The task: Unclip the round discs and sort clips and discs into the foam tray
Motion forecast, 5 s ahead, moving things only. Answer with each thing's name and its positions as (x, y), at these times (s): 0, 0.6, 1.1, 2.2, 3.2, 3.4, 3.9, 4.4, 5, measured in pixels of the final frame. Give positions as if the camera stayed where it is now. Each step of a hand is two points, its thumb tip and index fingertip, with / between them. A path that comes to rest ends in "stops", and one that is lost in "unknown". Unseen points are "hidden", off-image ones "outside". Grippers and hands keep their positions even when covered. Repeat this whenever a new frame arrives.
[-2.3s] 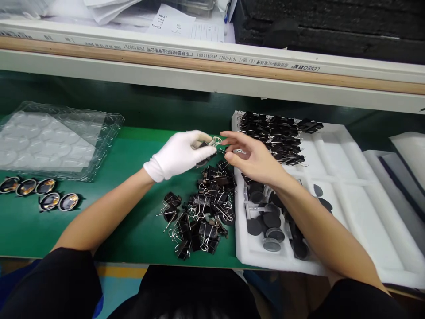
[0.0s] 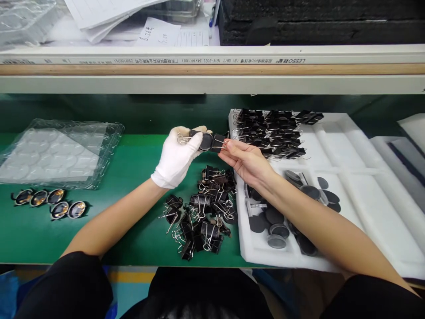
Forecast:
dark round disc with metal rim: (205, 142) (210, 134) (221, 153) (325, 122) hidden hidden hidden hidden hidden
black binder clip: (194, 134) (198, 134) (210, 150) (314, 121) hidden hidden hidden hidden hidden
black binder clip: (218, 143) (222, 134) (233, 151) (332, 123) hidden hidden hidden hidden hidden
round metal part with orange center: (77, 210) (77, 210) (77, 210) hidden hidden (78, 212) (139, 192) (190, 157) (191, 157)
dark gray round disc: hidden hidden hidden hidden hidden hidden hidden (266, 189) (242, 160)
left hand: (206, 131)/(189, 134) (197, 117)/(203, 133) (212, 153)/(209, 132) (187, 132)/(188, 138) (126, 195)/(122, 183) (87, 214)/(70, 200) (142, 198)/(135, 187) (192, 164)/(187, 153) (192, 163)/(188, 148)
right hand: (225, 143)/(224, 142) (230, 142)/(233, 130) (231, 155)/(226, 147) (310, 124)/(311, 116) (205, 137)/(225, 139) (207, 138)/(221, 142) (204, 158)/(202, 157) (263, 191)/(260, 183) (239, 164)/(243, 160)

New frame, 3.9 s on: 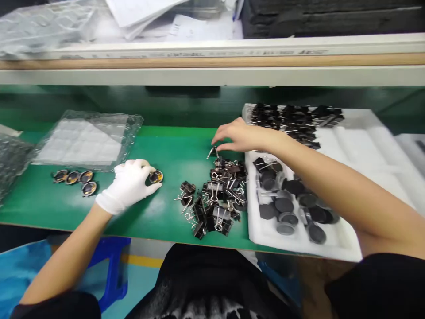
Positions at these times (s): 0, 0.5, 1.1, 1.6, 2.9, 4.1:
round metal part with orange center: (156, 177) (206, 147) (206, 147) (196, 147) (192, 146) (204, 145)
dark gray round disc: hidden (278, 180) (257, 148) (201, 145) (196, 146) (206, 148)
left hand: (159, 183)/(152, 173) (205, 155)/(200, 145) (205, 154)/(201, 140) (205, 153)/(202, 143) (202, 151)/(198, 143) (211, 154)/(206, 144)
right hand: (218, 148)/(215, 148) (274, 182)/(271, 174) (254, 152)/(257, 149) (203, 145)/(208, 138) (204, 119)/(206, 121) (215, 119)/(216, 122)

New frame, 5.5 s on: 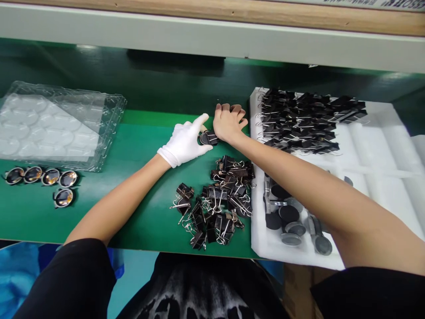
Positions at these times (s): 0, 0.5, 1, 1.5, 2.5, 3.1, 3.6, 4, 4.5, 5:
round metal part with orange center: (203, 139) (202, 140) (198, 146) (197, 142) (200, 142) (201, 142) (202, 141) (202, 141) (192, 138) (198, 137)
dark gray round disc: (203, 138) (202, 139) (198, 145) (197, 141) (200, 141) (201, 141) (202, 140) (202, 140) (192, 137) (198, 136)
black binder clip: (212, 138) (211, 139) hidden hidden (193, 139) (193, 138) (193, 137) (193, 138) (183, 135) (188, 135)
black binder clip: hidden hidden (223, 162) (220, 153) (220, 134) (238, 135) (238, 141) (240, 134) (209, 137) (212, 134)
left hand: (208, 147)/(208, 118) (207, 147)/(207, 118) (203, 158)/(211, 129) (195, 151)/(201, 132) (201, 149)/(199, 136) (201, 149)/(199, 135) (201, 148)/(199, 135) (201, 147)/(199, 134) (191, 145)/(188, 133) (196, 143)/(194, 130)
right hand: (218, 105)/(218, 109) (217, 104)/(218, 109) (227, 162)/(222, 159) (224, 157)/(222, 150) (226, 138)/(232, 124) (238, 143)/(245, 131) (236, 148)/(236, 130) (241, 136)/(236, 120) (206, 133)/(202, 126) (207, 96)/(208, 102)

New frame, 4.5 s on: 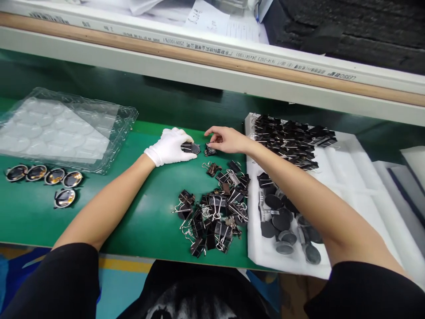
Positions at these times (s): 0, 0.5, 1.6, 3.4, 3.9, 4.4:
round metal part with orange center: (195, 150) (200, 149) (205, 149) (367, 143) (329, 140) (334, 139)
dark gray round disc: (195, 149) (200, 148) (205, 148) (368, 141) (330, 139) (335, 138)
black binder clip: (187, 146) (191, 146) (198, 147) (354, 139) (321, 135) (326, 135)
black binder clip: (210, 150) (212, 148) (213, 150) (380, 143) (339, 143) (348, 143)
left hand: (193, 155)/(191, 145) (199, 154)/(197, 143) (205, 155)/(204, 142) (198, 129)/(198, 145) (201, 131)/(199, 143) (203, 133)/(200, 145)
right hand: (208, 146)/(204, 139) (210, 115)/(210, 121) (215, 120)/(214, 122) (373, 141)/(361, 139) (324, 143)/(324, 138) (336, 140)/(335, 137)

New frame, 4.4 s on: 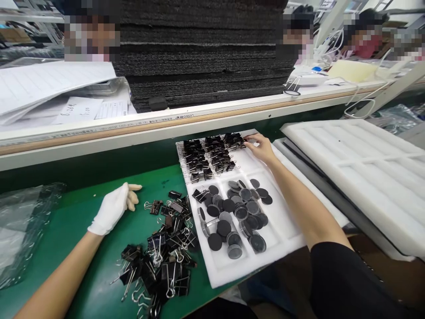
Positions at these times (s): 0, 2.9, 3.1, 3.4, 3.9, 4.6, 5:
round metal part with orange center: hidden (123, 250) (131, 223) (136, 208) (136, 207) stops
dark gray round disc: hidden hidden hidden (146, 196) (137, 204) stops
black binder clip: (155, 207) (155, 207) (155, 207) (155, 207) (155, 207) (154, 191) (155, 194)
left hand: (129, 184)/(139, 192) (127, 254)/(125, 227) (138, 227)/(132, 214) (142, 216)/(134, 203) (143, 212)/(132, 205) (141, 212)/(130, 193) (139, 212)/(139, 196)

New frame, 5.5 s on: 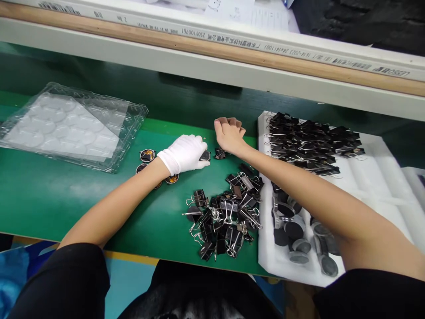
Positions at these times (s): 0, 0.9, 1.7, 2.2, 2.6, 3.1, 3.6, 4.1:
round metal part with orange center: (205, 157) (214, 151) (203, 156) (203, 152) (204, 151) (207, 151) (208, 149) (235, 158)
dark gray round disc: (205, 155) (214, 150) (204, 155) (203, 151) (204, 150) (207, 150) (208, 148) (236, 157)
black binder clip: (220, 153) (219, 151) (198, 150) (197, 149) (198, 148) (200, 149) (201, 147) (227, 152)
black binder clip: hidden hidden (228, 148) (215, 149) (213, 151) (214, 150) (214, 149) (242, 159)
left hand: (208, 162)/(199, 153) (221, 159)/(208, 148) (197, 157)/(194, 148) (199, 159)/(192, 148) (201, 157)/(193, 146) (205, 158)/(196, 147) (208, 157)/(196, 148) (237, 149)/(220, 156)
right hand: (215, 121)/(214, 122) (221, 122)/(221, 123) (240, 145)/(236, 151) (230, 136)/(217, 130) (214, 119)/(215, 122) (220, 123)/(220, 122) (219, 116)/(219, 120) (243, 165)/(240, 157)

